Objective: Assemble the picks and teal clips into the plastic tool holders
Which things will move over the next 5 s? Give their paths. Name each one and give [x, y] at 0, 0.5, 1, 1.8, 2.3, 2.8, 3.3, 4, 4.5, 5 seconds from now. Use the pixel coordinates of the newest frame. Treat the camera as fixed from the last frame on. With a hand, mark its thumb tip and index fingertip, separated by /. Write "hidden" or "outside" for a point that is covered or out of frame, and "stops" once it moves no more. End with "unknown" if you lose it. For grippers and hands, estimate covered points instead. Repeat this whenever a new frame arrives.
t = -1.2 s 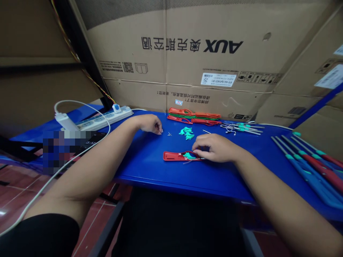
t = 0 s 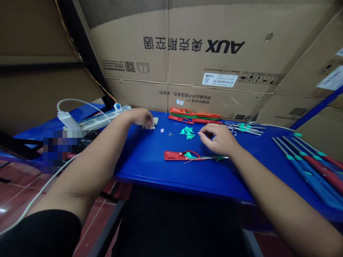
small white cylindrical part: hidden [178, 133] [189, 139] [188, 141] [182, 144] [180, 151] [181, 151] stops
left hand: [152, 129]/[151, 126] [175, 135]/[177, 132] [188, 140]/[194, 140] [187, 140]/[194, 140] [179, 146]/[182, 146] [176, 153]/[181, 152] [177, 153]/[182, 153] stops
right hand: [200, 135]/[200, 138] [198, 137]/[196, 139] [196, 141]/[194, 143] [194, 144]/[193, 147] [188, 165]/[186, 162] [189, 153]/[189, 155] stops

